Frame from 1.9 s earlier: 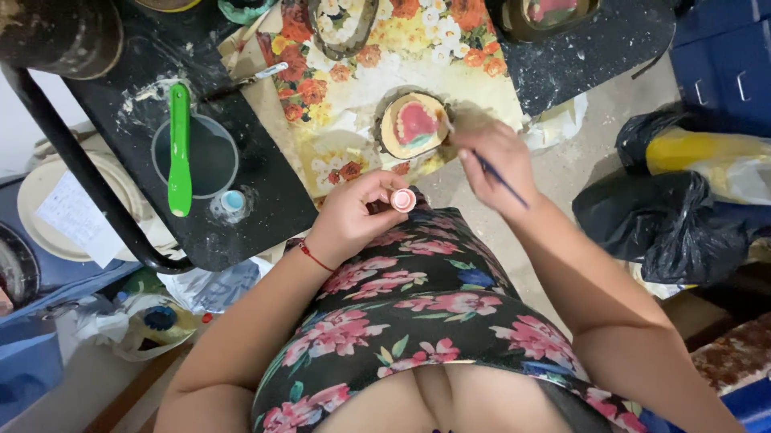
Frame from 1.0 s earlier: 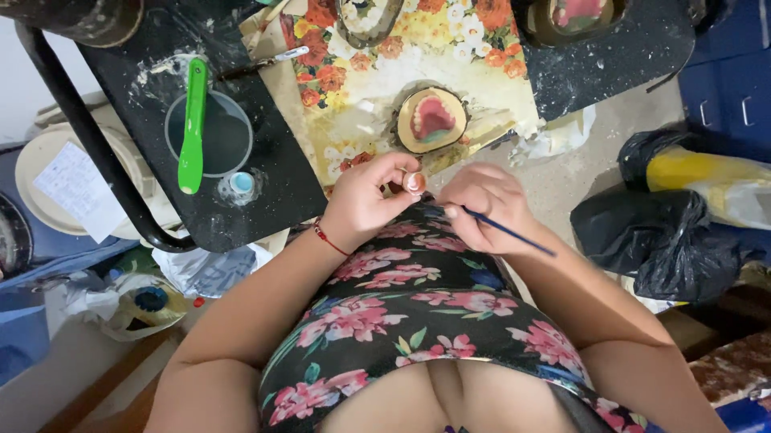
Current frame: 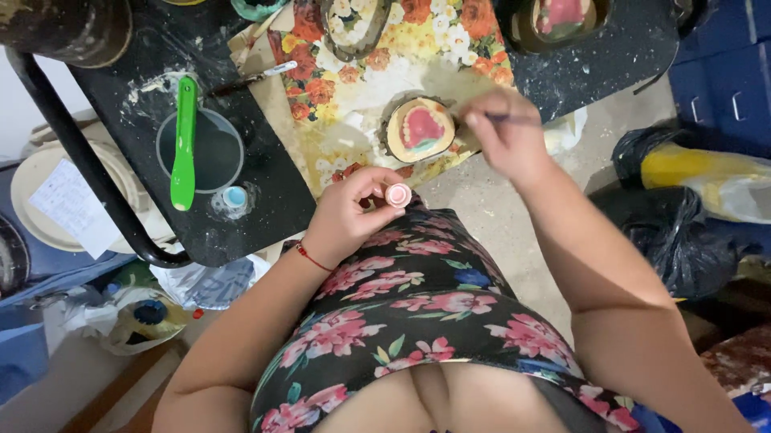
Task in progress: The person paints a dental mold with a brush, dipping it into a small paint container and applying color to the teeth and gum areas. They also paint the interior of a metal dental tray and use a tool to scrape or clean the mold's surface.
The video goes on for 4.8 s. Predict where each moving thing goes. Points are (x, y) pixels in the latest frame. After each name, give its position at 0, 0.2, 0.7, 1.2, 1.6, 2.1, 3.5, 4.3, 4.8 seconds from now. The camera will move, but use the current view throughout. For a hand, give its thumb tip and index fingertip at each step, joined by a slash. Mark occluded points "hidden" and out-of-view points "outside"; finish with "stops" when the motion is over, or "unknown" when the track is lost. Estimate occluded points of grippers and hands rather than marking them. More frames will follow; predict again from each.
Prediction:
blue-handled paintbrush: (494, 118) (486, 141) (395, 102) (458, 147) (482, 139) (501, 115) outside (210, 422) (508, 325)
small round pink-and-white container: (399, 195) (387, 193) (378, 198) (379, 196) (388, 200) (348, 197) (266, 215) stops
left hand: (401, 211)/(400, 187) (393, 208)/(392, 188) (384, 212)/(381, 190) (390, 208)/(385, 179) (400, 215)/(394, 183) (359, 211)/(346, 184) (223, 423)/(207, 415) outside/(177, 429) (319, 316)/(305, 289)
right hand: (468, 114)/(457, 129) (473, 128)/(464, 144) (383, 126)/(397, 137) (428, 157)/(419, 159) (454, 142)/(448, 145) (475, 116)/(464, 118) outside (210, 419)/outside (480, 344)/(479, 301)

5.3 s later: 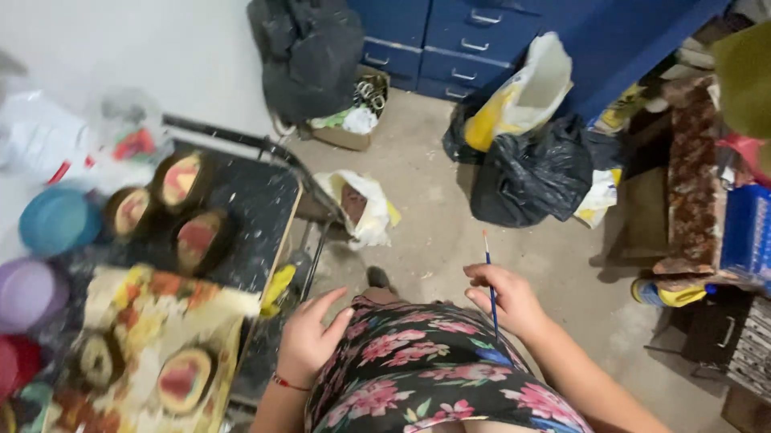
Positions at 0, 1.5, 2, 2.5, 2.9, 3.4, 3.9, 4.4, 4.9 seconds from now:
blue-handled paintbrush: (492, 289) (192, 331) (96, 380) outside outside outside outside outside outside
brass dental flask ring: (96, 360) (96, 360) (72, 393) outside outside outside outside outside outside
left hand: (348, 311)/(346, 290) (318, 425)/(302, 415) outside outside outside outside outside outside outside
right hand: (469, 293)/(469, 276) (178, 347)/(164, 353) (86, 407)/(80, 397) outside outside outside outside outside outside

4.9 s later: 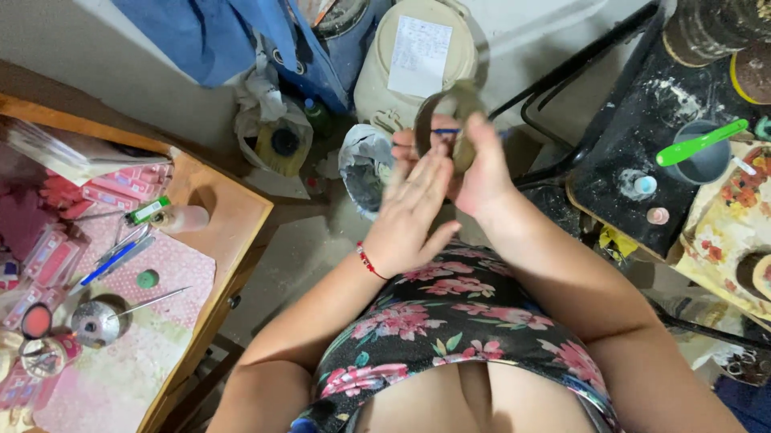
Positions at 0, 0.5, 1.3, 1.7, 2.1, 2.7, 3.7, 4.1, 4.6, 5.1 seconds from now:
blue-handled paintbrush: (443, 131) (534, 172) (663, 231) (696, 222) (686, 216) outside (768, 280) (770, 260) (763, 268) (706, 240)
brass dental flask ring: (448, 127) (445, 146) (400, 153) (571, 151) (665, 169) (703, 188) (694, 208) (699, 207) (698, 209) (691, 237)
left hand: (457, 222)/(450, 161) (475, 200)/(422, 98) (363, 141)/(398, 146) (534, 158)/(535, 133) (638, 212)/(625, 138) (673, 243)/(672, 141) (648, 246)/(686, 162) (655, 243)/(689, 165) (657, 240)/(686, 171) (643, 253)/(663, 173)
right hand: (473, 113)/(424, 112) (440, 130)/(428, 128) (648, 213)/(647, 204) (681, 207)/(682, 199) (673, 204)/(674, 201) outside/(754, 231) (738, 243)/(712, 249) (749, 239)/(720, 240) (746, 241)/(714, 235) (641, 279)/(688, 224)

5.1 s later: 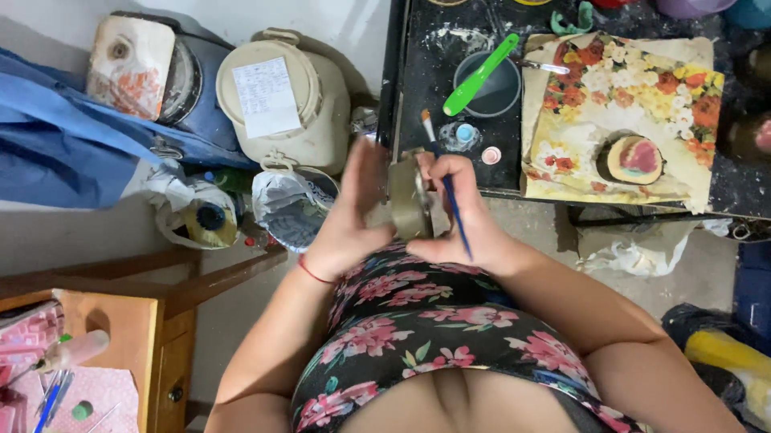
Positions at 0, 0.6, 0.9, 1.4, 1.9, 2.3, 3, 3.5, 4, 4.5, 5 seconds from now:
blue-handled paintbrush: (448, 186) (507, 148) (499, 144) (546, 149) (467, 204) (467, 217) (471, 236) (458, 228) (452, 236) (483, 235) (482, 207)
brass dental flask ring: (411, 197) (390, 186) (394, 188) (389, 186) (396, 188) (393, 192) (387, 187) (385, 193) (384, 195) stops
left hand: (396, 226)/(383, 144) (398, 232)/(383, 159) (400, 232)/(388, 160) (391, 220)/(387, 156) (395, 222)/(394, 163) (392, 229)/(391, 165) (395, 238)/(378, 148) (403, 248)/(370, 146) (406, 245)/(369, 154) (411, 240)/(370, 161) (412, 232)/(374, 167)
right hand: (407, 249)/(432, 178) (495, 145)/(495, 138) (487, 140)/(485, 137) (531, 136)/(516, 136) (441, 202)/(436, 206) (428, 199)/(422, 202) (441, 220)/(432, 216) (434, 222)/(430, 223) (422, 221)/(416, 221) (454, 215)/(442, 213) (456, 196)/(444, 198)

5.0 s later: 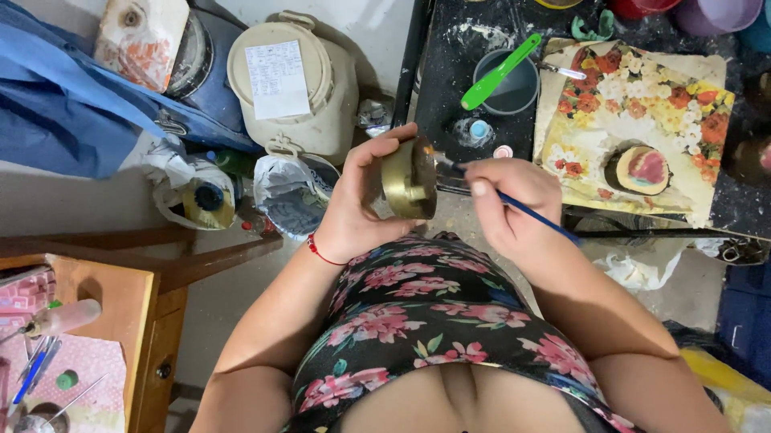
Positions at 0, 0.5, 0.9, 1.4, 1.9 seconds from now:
blue-handled paintbrush: (501, 195) (465, 189) (517, 158) (512, 143) (557, 154)
brass dental flask ring: (410, 178) (435, 193) (404, 186) (412, 175) (411, 167)
left hand: (427, 216)/(398, 146) (410, 210)/(417, 151) (402, 220)/(398, 155) (403, 190)/(412, 144) (387, 163)/(408, 161)
right hand: (476, 182)/(463, 184) (442, 227)/(449, 178) (502, 155)/(495, 124) (504, 136)/(502, 136) (550, 142)/(533, 141)

